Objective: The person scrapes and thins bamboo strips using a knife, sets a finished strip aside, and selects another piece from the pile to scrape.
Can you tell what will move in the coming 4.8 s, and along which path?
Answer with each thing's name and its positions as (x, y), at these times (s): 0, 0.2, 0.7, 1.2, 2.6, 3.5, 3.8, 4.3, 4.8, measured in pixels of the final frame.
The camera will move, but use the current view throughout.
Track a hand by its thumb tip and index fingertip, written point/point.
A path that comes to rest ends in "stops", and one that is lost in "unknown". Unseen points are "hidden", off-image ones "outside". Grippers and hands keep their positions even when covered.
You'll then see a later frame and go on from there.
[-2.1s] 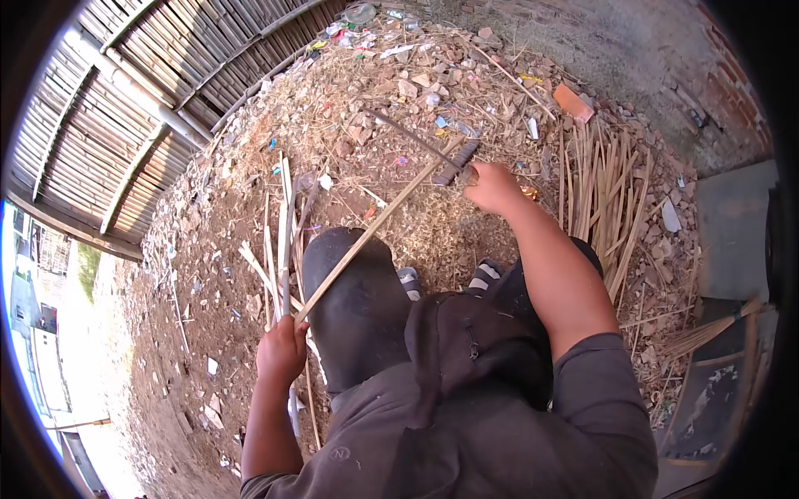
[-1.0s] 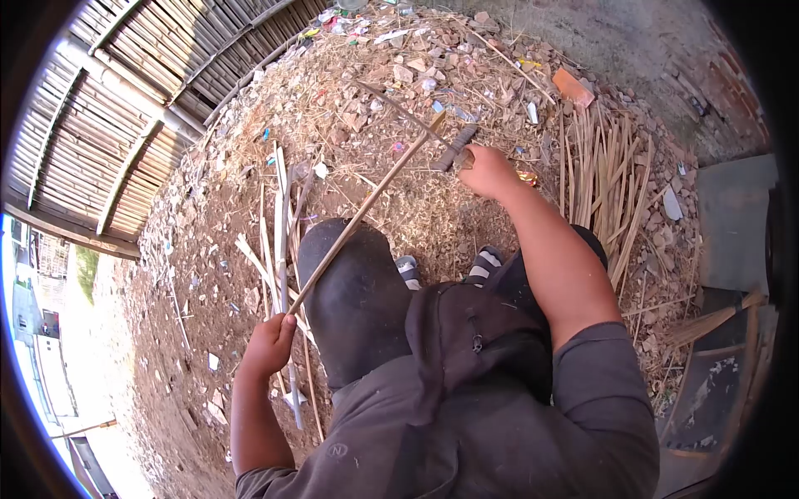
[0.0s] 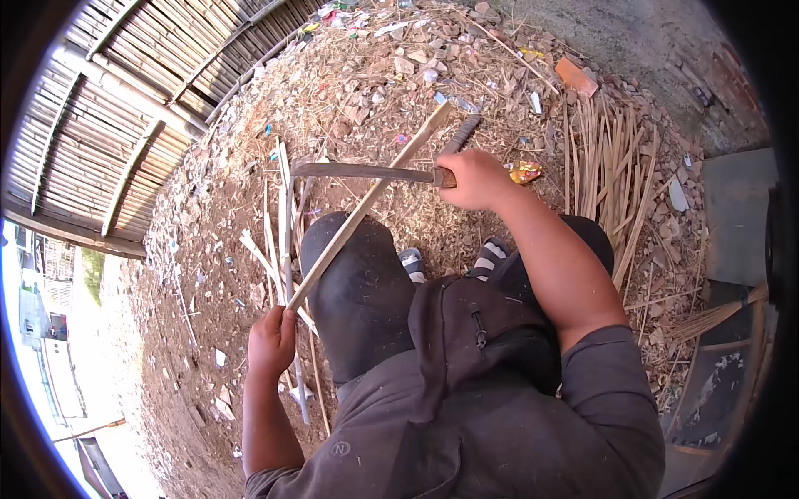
long machete-style knife: (378, 172) (381, 173) (374, 192) (408, 143) (385, 197) (425, 138) (402, 155) (437, 108) (411, 135)
flat pale bamboo strip: (365, 206) (360, 206) (365, 209) (363, 216) (370, 218) (374, 218) (377, 214) (368, 216) (367, 215)
right hand: (443, 190)/(445, 175) (444, 193)/(447, 179) (448, 197)/(445, 180) (464, 176)/(465, 168) (459, 185)/(455, 175) (474, 174)/(472, 165) (468, 182)/(468, 171) (484, 158)/(485, 145) (465, 170)/(465, 160)

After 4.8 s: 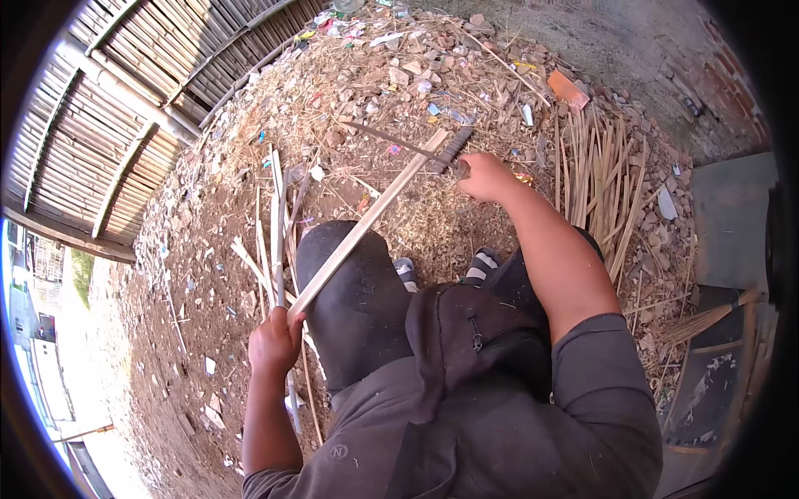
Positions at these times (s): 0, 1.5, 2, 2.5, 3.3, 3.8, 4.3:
long machete-style knife: (408, 146) (455, 115) (374, 164) (364, 197) (363, 197) (371, 178) (384, 156)
flat pale bamboo strip: (363, 225) (355, 215) (359, 207) (366, 213) (373, 220) (364, 215) (359, 212)
left hand: (299, 316)/(281, 321) (296, 325)/(285, 332) (314, 318)/(302, 328) (317, 310)/(305, 321) (316, 305)/(301, 319) stops
right hand: (461, 182)/(461, 172) (476, 166)/(486, 157) (439, 195)/(443, 180) (436, 211)/(436, 198) (437, 210)/(435, 199) (437, 199)/(434, 187) (441, 189)/(442, 182)

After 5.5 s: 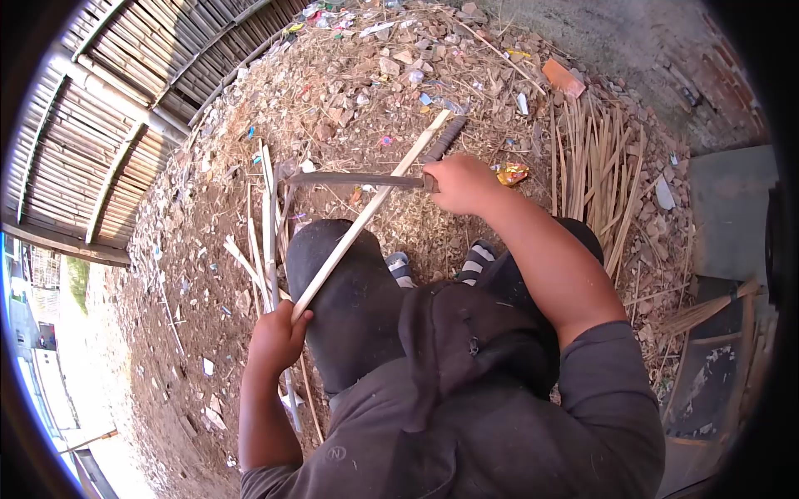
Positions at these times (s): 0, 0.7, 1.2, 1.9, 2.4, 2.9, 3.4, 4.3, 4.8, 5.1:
long machete-style knife: (366, 180) (377, 161) (424, 131) (431, 113) (395, 124) (372, 165) (365, 187) (395, 129) (370, 167) (356, 175)
right hand: (438, 194)/(439, 183) (451, 180)/(450, 171) (463, 169)/(461, 158) (467, 159)/(474, 144) (454, 167)/(457, 149) (445, 189)/(443, 171) (443, 191)/(444, 178) (444, 173)/(449, 162) (438, 188)/(440, 172) (428, 202)/(428, 178)

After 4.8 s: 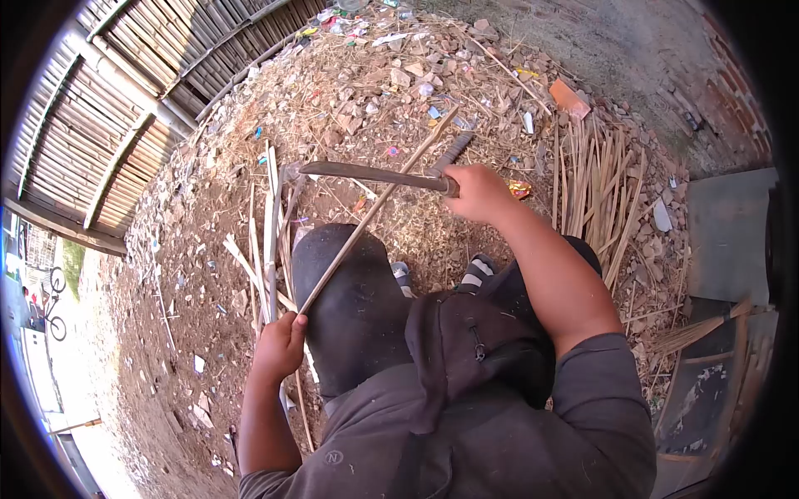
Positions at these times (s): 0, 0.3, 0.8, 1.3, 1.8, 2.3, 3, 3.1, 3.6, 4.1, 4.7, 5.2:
long machete-style knife: (382, 176) (369, 183) (348, 230) (366, 170) (360, 183) (390, 148) (365, 194) (370, 176) (353, 199) (391, 152) (378, 169) (384, 187)
right hand: (447, 201)/(449, 185) (438, 214)/(439, 191) (418, 233)/(420, 215) (428, 203)/(428, 188) (428, 210)/(431, 202) (444, 198)/(446, 186) (434, 207)/(436, 195) (437, 200)/(435, 184) (426, 211)/(424, 193) (446, 197)/(445, 189) (448, 195)/(445, 180) (454, 187)/(455, 180)

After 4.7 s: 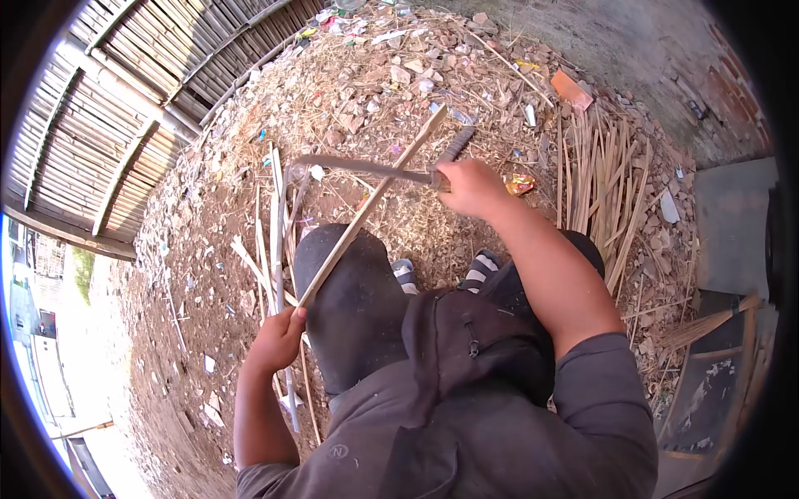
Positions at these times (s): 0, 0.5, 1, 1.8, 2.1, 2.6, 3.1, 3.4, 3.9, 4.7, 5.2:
long machete-style knife: (375, 168) (382, 185) (435, 124) (364, 199) (369, 177) (385, 182) (419, 135) (393, 175) (389, 173) (420, 129) (410, 132)
flat pale bamboo strip: (367, 207) (364, 221) (362, 232) (359, 216) (357, 216) (369, 226) (358, 239) (366, 226) (370, 222) (357, 235) (360, 229)
left hand: (303, 309)/(299, 326) (296, 319)/(291, 336) (285, 328)/(280, 344) (296, 327)/(300, 349) (297, 324)/(301, 347) (304, 330)/(306, 353) (301, 325)/(301, 350) (304, 327)/(305, 351) (303, 329)/(306, 351) (296, 335)/(300, 357) (297, 337)/(299, 359)
right hand: (445, 192)/(442, 176) (451, 184)/(452, 177) (479, 171)/(480, 159) (441, 201)/(443, 189) (439, 198)/(437, 187) (452, 196)/(448, 180) (470, 172)/(472, 164) (461, 188)/(458, 173) (462, 178)/(466, 164) (473, 173)/(473, 161) (469, 174)/(471, 161)

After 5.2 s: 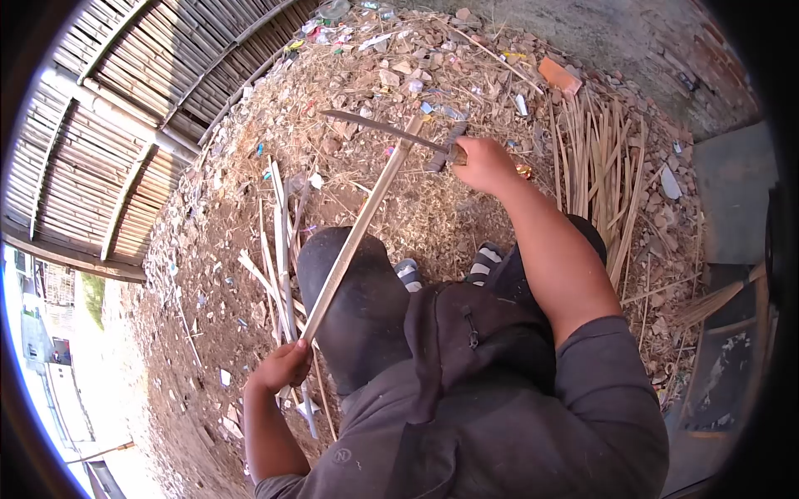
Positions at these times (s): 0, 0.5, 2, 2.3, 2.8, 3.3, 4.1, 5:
long machete-style knife: (397, 132) (377, 160) (395, 162) (398, 160) (452, 115) (508, 102) (601, 185) (599, 247)
flat pale bamboo strip: (358, 231) (356, 228) (366, 231) (366, 234) (365, 226) (270, 273) hidden hidden
left hand: (304, 340)/(308, 362) (308, 339)/(304, 347) (324, 329)/(310, 338) (323, 326)/(309, 336) (314, 328)/(300, 339) (271, 347)/(254, 349) (324, 372)/(318, 373) (340, 338)/(341, 345)
right hand: (459, 167)/(460, 154) (441, 182)/(439, 170) (446, 189)/(442, 178) (450, 188)/(448, 174) (479, 152)/(483, 143) (490, 137)/(495, 141) (598, 237)/(605, 233) (599, 295)/(602, 292)

